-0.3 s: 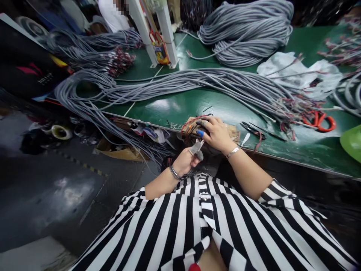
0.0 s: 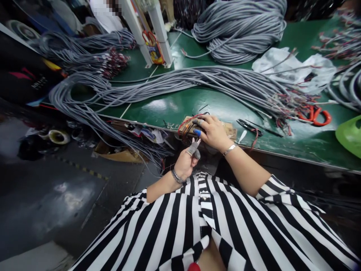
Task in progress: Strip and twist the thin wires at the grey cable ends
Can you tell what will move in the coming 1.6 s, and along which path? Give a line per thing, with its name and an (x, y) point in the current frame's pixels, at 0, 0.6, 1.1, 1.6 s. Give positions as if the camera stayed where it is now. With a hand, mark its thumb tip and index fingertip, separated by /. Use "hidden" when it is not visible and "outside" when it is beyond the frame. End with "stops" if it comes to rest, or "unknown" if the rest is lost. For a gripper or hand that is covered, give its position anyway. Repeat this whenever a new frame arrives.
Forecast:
pink and white wire stripping clip: (196, 143) (184, 163) (199, 165) (197, 169)
left hand: (196, 142)/(197, 155) (185, 165)/(186, 176) (201, 169)/(201, 175) (194, 162)/(202, 176)
right hand: (196, 131)/(194, 121) (197, 130)/(195, 119) (203, 166)/(202, 168) (202, 168)/(201, 167)

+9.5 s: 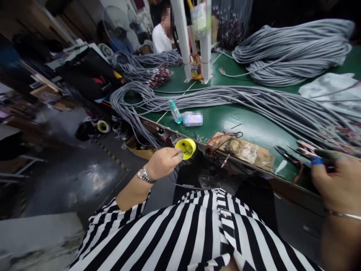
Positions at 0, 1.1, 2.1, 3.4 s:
small yellow cup: (186, 148) (281, 129) (299, 122) (254, 116)
left hand: (177, 159)/(180, 161) (250, 114)/(247, 115) (249, 123)/(248, 121) (257, 126)/(255, 106)
right hand: (313, 160)/(320, 149) (288, 137)/(271, 122) (307, 133)/(303, 110) (272, 142)/(261, 134)

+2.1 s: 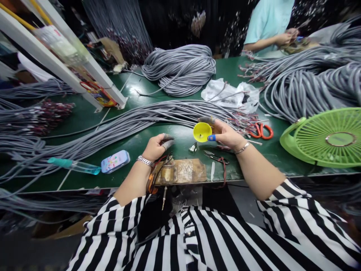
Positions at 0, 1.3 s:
small yellow cup: (202, 132) (171, 136)
left hand: (173, 142)/(173, 139) (177, 146)/(168, 126)
right hand: (209, 140)/(201, 120) (199, 150)/(188, 146)

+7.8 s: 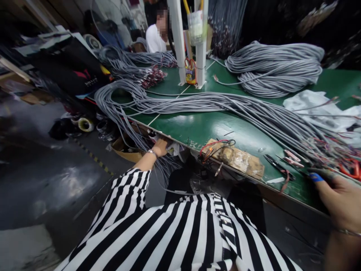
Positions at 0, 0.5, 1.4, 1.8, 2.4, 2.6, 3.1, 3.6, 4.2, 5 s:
pink and white wire stripping clip: (293, 158) (293, 158) (298, 160) (296, 156) (293, 155) (293, 155) (293, 155) (293, 155) (293, 155) (286, 151)
small pink blade piece: hidden hidden hidden hidden (280, 184) (256, 197) (240, 203) (252, 194) (266, 184) (279, 166)
left hand: (166, 150)/(170, 142) (172, 150)/(169, 148) (197, 177)/(201, 170) (204, 189)/(211, 185) (224, 203)/(233, 195) (245, 211)/(249, 188) (244, 211)/(243, 192) unknown
right hand: (313, 177)/(315, 176) (317, 176)/(311, 170) (306, 171)/(297, 162) (307, 164)/(300, 161) (290, 181)/(279, 173) (267, 200)/(258, 198) (247, 203)/(243, 200) (245, 207)/(241, 205) (274, 189)/(267, 185) (296, 153)/(289, 149)

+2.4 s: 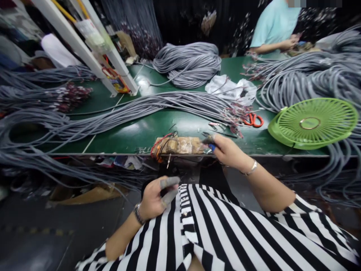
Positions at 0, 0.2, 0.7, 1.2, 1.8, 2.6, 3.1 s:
pink and white wire stripping clip: (215, 126) (215, 126) (215, 126) (215, 126) (215, 126) (212, 125) (192, 170)
small pink blade piece: (208, 151) (194, 170) (188, 181) (195, 168) (202, 155) (210, 138) (210, 138)
left hand: (175, 188)/(178, 178) (190, 184)/(188, 165) (192, 185)/(189, 170) unknown
right hand: (212, 145)/(206, 143) (200, 167)/(196, 169) (193, 177)/(190, 176) (193, 181)/(191, 182) (207, 156)/(204, 156) (216, 123)/(213, 122) (193, 165)/(194, 168)

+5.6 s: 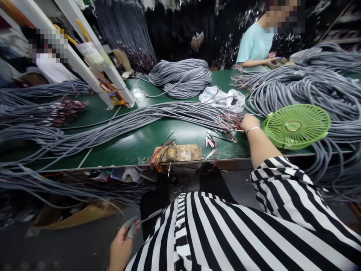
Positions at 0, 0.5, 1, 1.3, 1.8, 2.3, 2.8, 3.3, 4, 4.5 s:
orange-handled scissors: (241, 125) (240, 130) (238, 136) (237, 141) (237, 143) (223, 184) (217, 192) (216, 191) (214, 189) (212, 187)
left hand: (138, 227)/(138, 220) (138, 214)/(137, 207) (189, 147)/(190, 143) (198, 137)/(197, 132) (194, 127)/(196, 121) (192, 159)/(188, 152) (189, 165)/(186, 157) (194, 168)/(191, 160) (197, 164)/(200, 167) (198, 166)/(201, 163)

